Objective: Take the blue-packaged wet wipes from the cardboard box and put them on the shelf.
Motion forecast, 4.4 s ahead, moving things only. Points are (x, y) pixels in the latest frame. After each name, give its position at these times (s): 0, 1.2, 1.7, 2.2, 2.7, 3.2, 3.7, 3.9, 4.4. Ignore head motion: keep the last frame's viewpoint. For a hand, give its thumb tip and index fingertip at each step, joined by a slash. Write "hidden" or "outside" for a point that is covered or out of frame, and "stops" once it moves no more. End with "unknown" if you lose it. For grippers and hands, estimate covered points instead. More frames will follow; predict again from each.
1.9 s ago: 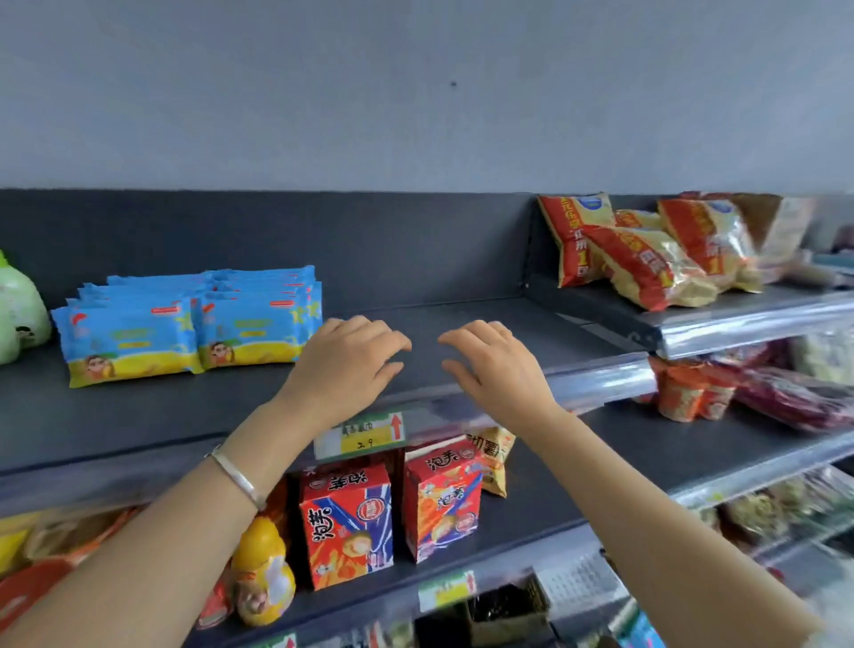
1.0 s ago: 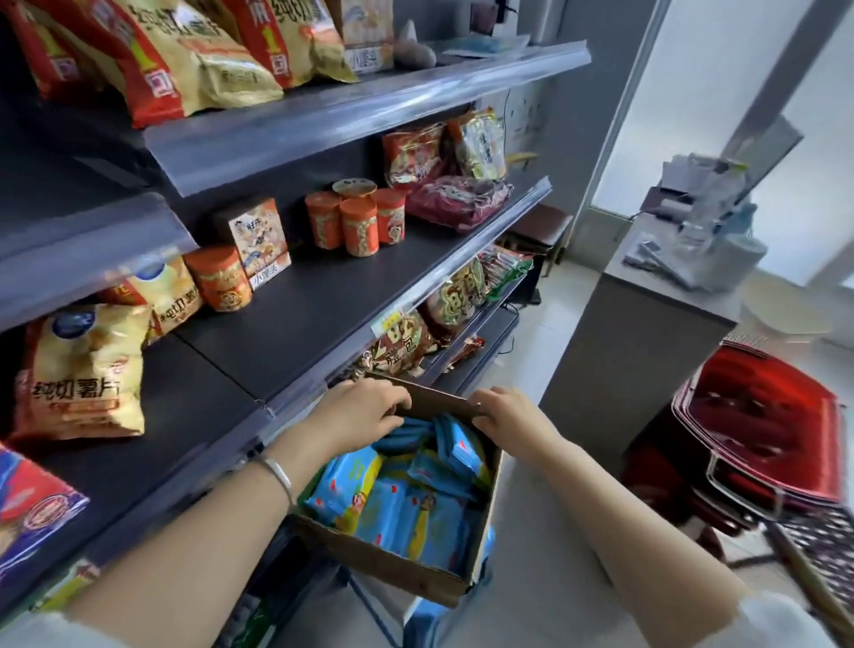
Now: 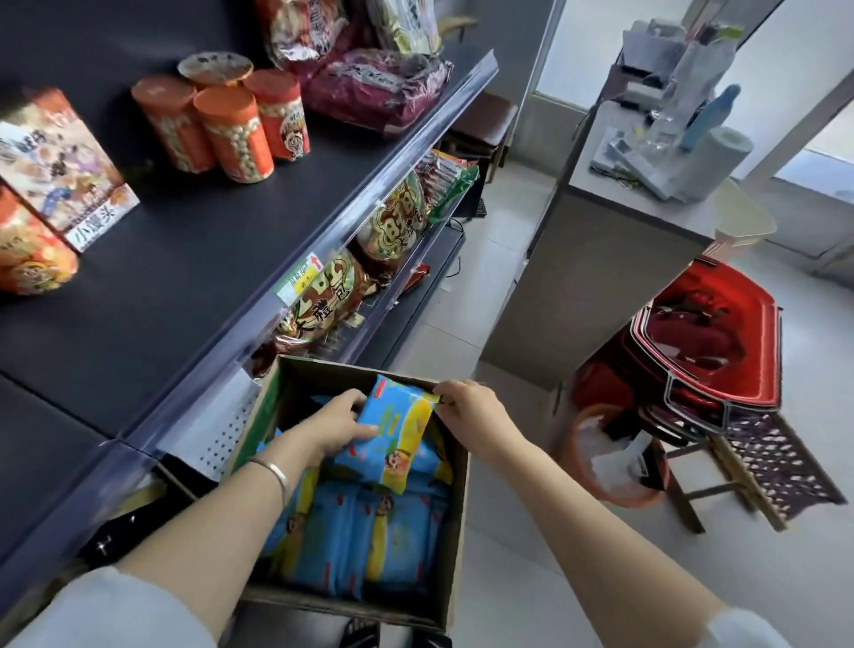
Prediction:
blue wet wipes pack: (390, 430) (300, 446) (289, 456) (274, 401) outside hidden hidden hidden hidden
blue wet wipes pack: (430, 457) (376, 457) (365, 471) (354, 438) (172, 282) hidden hidden hidden hidden
left hand: (377, 430)/(373, 415) (299, 433)/(293, 415) (287, 450)/(282, 431) (261, 396)/(257, 373) outside unknown
right hand: (439, 401)/(434, 388) (385, 451)/(393, 451) (390, 462)/(366, 424) (367, 420)/(362, 401) (216, 276)/(218, 233) unknown

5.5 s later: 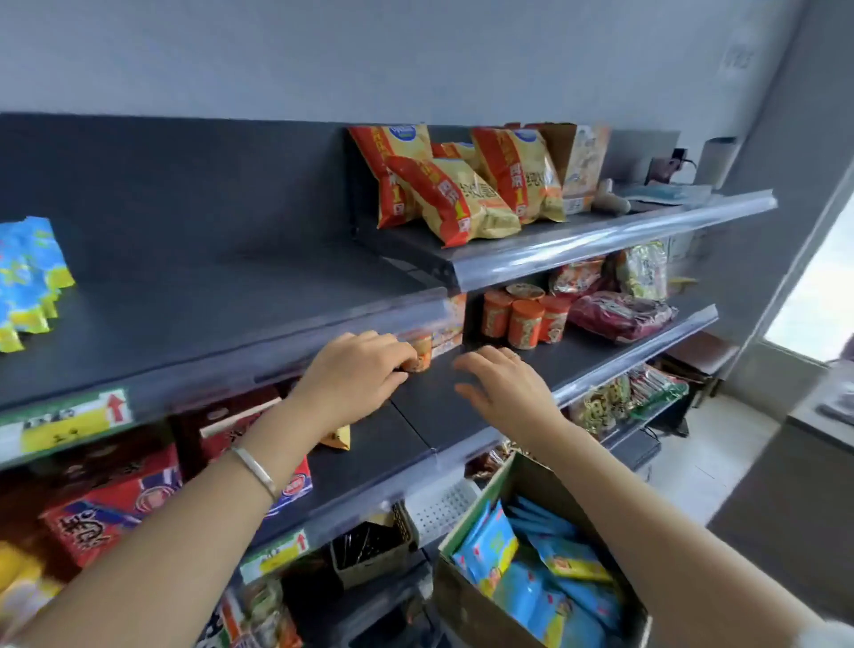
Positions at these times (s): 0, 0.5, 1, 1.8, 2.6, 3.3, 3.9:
blue wet wipes pack: (571, 557) (571, 557) (563, 556) (570, 567) (542, 512) (538, 481) (522, 493)
blue wet wipes pack: (590, 597) (590, 597) (590, 597) (590, 597) (578, 580) (562, 560) (539, 596)
left hand: (408, 366)/(415, 355) (550, 481)/(554, 469) (547, 522)/(552, 518) (565, 553)/(563, 538) (533, 509)/(525, 504) (527, 478)/(518, 472) (511, 488)/(502, 481)
right hand: (458, 382)/(455, 360) (601, 514)/(592, 491) (575, 556)/(573, 538) (583, 554)/(574, 538) (575, 600)/(577, 551) (564, 559)/(588, 544) (554, 579)/(529, 552)

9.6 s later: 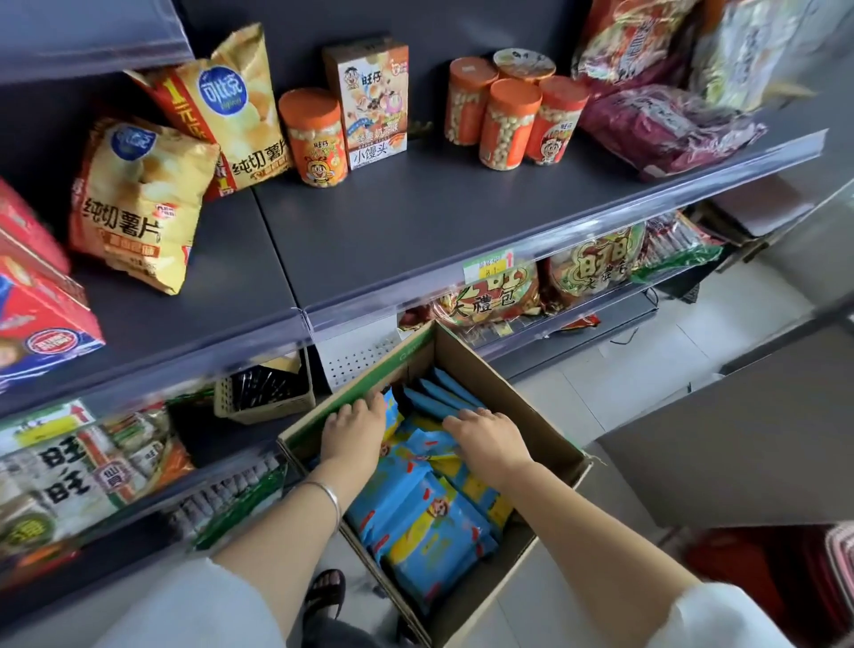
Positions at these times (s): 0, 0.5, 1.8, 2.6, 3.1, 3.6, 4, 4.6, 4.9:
blue wet wipes pack: (382, 425) (378, 336) hidden hidden hidden hidden hidden hidden hidden
blue wet wipes pack: (440, 445) (436, 340) hidden outside outside stops
blue wet wipes pack: hidden hidden hidden hidden hidden hidden (374, 483) (374, 483) (380, 465)
left hand: (360, 420)/(374, 380) (345, 338)/(366, 299) unknown
right hand: (462, 436)/(450, 422) (459, 352)/(451, 330) unknown

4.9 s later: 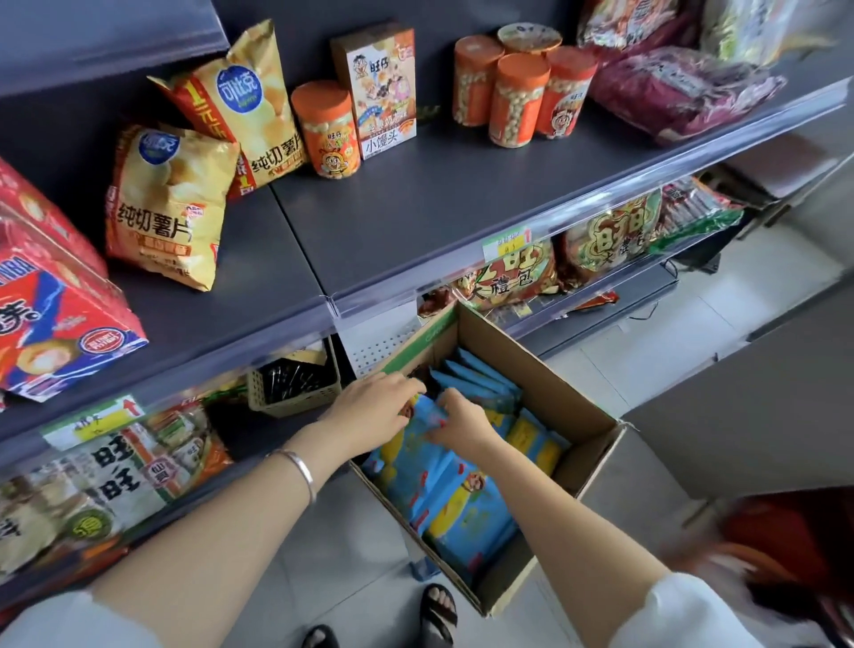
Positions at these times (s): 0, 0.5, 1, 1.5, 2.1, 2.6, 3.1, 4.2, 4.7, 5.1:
blue wet wipes pack: (416, 441) (434, 413) (390, 398) (374, 386) (140, 3) hidden hidden hidden hidden hidden
blue wet wipes pack: hidden (418, 477) (421, 462) (412, 447) (452, 190) hidden hidden hidden hidden hidden
left hand: (408, 411)/(429, 383) (425, 406)/(409, 387) (381, 386)/(368, 372) (365, 375)/(355, 362) (224, 57)/outside unknown
right hand: (424, 435)/(438, 410) (435, 398)/(448, 388) (431, 451)/(456, 450) (428, 432)/(434, 408) (510, 137)/(512, 173) unknown

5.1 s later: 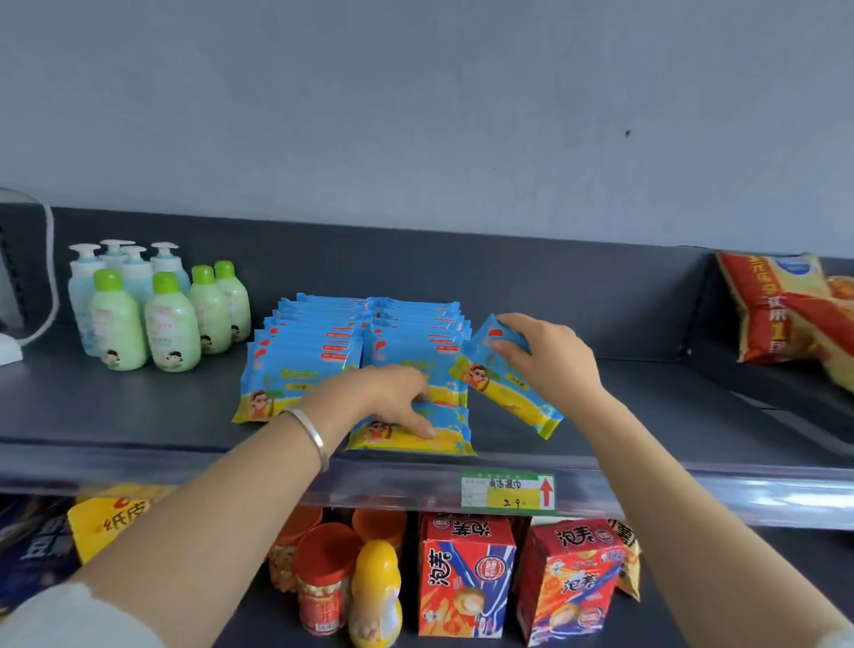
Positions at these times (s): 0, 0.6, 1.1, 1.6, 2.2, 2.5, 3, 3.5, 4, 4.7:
blue wet wipes pack: (304, 345) (304, 345) (304, 345) (304, 345) (303, 371) (300, 371) (304, 368) (304, 368) (304, 368) hidden
blue wet wipes pack: (414, 428) (417, 413) (413, 381) (410, 348) (408, 366) (407, 368) (415, 370) stops
blue wet wipes pack: (507, 374) (543, 402) (508, 405) (421, 404) (413, 419) stops
left hand: (438, 431)/(425, 404) (438, 419)/(438, 370) (430, 363)/(439, 336) (359, 330)/(378, 332) (317, 358)/(329, 341) (316, 358)/(327, 331) (336, 357)/(341, 328) (335, 343)/(345, 325) (388, 360)/(399, 356) (670, 504)/(672, 504)
right hand: (492, 333)/(497, 313) (526, 365)/(502, 338) (503, 376)/(491, 358) (410, 379)/(407, 352) (377, 372)/(375, 341) (406, 350)/(408, 339) (403, 356)/(408, 332) (403, 347)/(405, 332) (425, 359)/(427, 362) (755, 512)/(743, 495)

